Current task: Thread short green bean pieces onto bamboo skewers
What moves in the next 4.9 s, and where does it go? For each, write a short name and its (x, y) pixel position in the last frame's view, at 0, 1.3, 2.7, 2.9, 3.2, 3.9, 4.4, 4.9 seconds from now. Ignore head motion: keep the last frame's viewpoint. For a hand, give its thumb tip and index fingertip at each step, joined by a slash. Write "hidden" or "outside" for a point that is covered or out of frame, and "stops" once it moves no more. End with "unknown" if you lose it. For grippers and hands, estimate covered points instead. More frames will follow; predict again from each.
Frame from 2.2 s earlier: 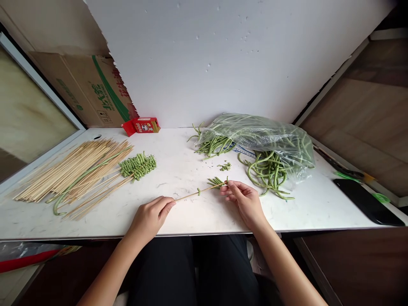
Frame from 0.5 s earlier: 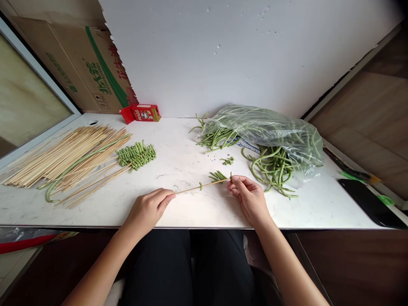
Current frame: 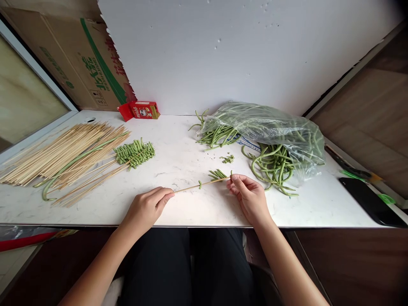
short green bean piece: (231, 176) (232, 178) (232, 178) (231, 178) (230, 179) (227, 189) (227, 189) (230, 187)
right hand: (233, 176)/(229, 179) (233, 178)/(231, 181) (233, 179)/(231, 181) (231, 180)/(230, 182) (230, 179)/(228, 183) (229, 178)/(230, 172) (231, 179)/(231, 177) (231, 188)/(228, 181)

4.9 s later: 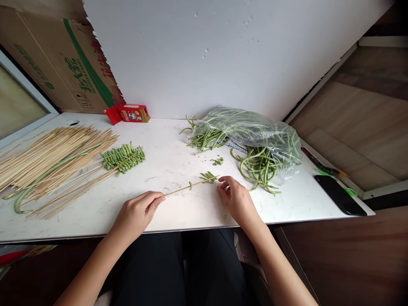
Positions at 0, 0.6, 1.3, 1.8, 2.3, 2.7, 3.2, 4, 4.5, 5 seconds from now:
bamboo skewer: (190, 185) (188, 182) (185, 180) (185, 179) (185, 180) (185, 179) (184, 178) (189, 183) (191, 187) (190, 187)
short green bean piece: (191, 185) (188, 182) (186, 179) (185, 179) (186, 179) (185, 178) (184, 177) (189, 183) (191, 187) (191, 187)
short green bean piece: hidden hidden hidden hidden hidden hidden (211, 176) (224, 172) (222, 175) (221, 176)
right hand: (221, 189)/(218, 182) (223, 181)/(221, 171) (221, 157)/(219, 148) (225, 156)/(219, 155) (220, 168)/(215, 160) (220, 157)/(218, 155) (209, 180)/(212, 181) (224, 176)/(219, 176) (224, 177)/(220, 178) (225, 178)/(221, 180)

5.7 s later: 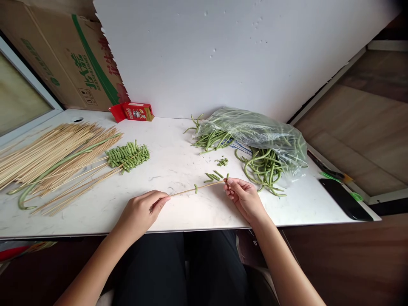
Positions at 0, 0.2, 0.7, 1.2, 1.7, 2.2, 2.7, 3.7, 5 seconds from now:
short green bean piece: (227, 178) (226, 179) (226, 179) (226, 178) (226, 179) (205, 184) (183, 189) stops
short green bean piece: hidden hidden hidden hidden hidden hidden (220, 181) (229, 178) (228, 177)
right hand: (228, 180)/(225, 182) (227, 180)/(224, 182) (229, 179)/(224, 181) (228, 179)/(225, 182) (227, 181)/(224, 185) (219, 186)/(218, 190) (221, 184)/(219, 181) (230, 177)/(226, 177) (230, 178)/(226, 176)

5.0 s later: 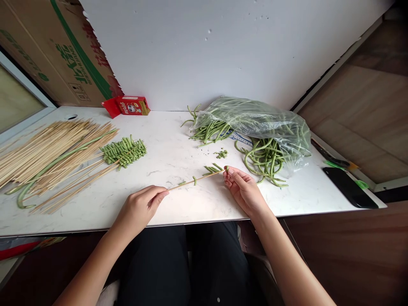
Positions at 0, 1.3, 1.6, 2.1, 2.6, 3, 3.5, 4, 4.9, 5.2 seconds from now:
short green bean piece: (227, 169) (225, 172) (226, 171) (223, 172) (221, 174) (220, 174) (220, 175) (219, 174) (215, 178) (208, 181)
right hand: (229, 169)/(225, 169) (227, 172)/(225, 172) (229, 170)/(226, 171) (227, 171)/(224, 173) (226, 171)/(223, 174) (225, 172)/(223, 175) (223, 172)/(221, 176) (222, 173)/(221, 176) (217, 177)/(215, 179) (211, 180)/(208, 184)

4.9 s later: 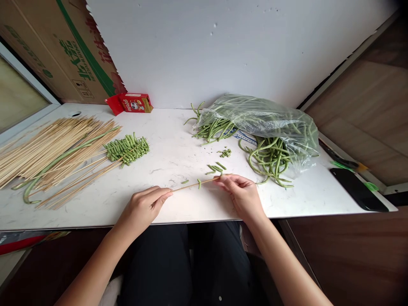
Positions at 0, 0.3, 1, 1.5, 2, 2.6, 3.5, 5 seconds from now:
bamboo skewer: (199, 184) (201, 183) (201, 179) (183, 163) (191, 171) (194, 176) (195, 178) (195, 179)
short green bean piece: (199, 184) (201, 184) (200, 180) (182, 164) (190, 171) (194, 176) (194, 179) (194, 180)
short green bean piece: (185, 181) (185, 181) (185, 181) (183, 181) (219, 163) (227, 166) (227, 167) (226, 169)
short green bean piece: (219, 177) (211, 180) (204, 178) (186, 161) (194, 170) (197, 175) (197, 178) (197, 178)
left hand: (167, 195)/(172, 194) (167, 195)/(173, 194) (167, 194)/(171, 191) (156, 184)/(157, 182) (159, 188)/(164, 185) (161, 191)/(167, 187) (162, 192)/(168, 188) (162, 192)/(167, 190)
right hand: (221, 176)/(219, 178) (215, 179)/(212, 183) (220, 174)/(209, 180) (187, 183)/(182, 181) (218, 169)/(219, 163) (230, 167)/(227, 165) stops

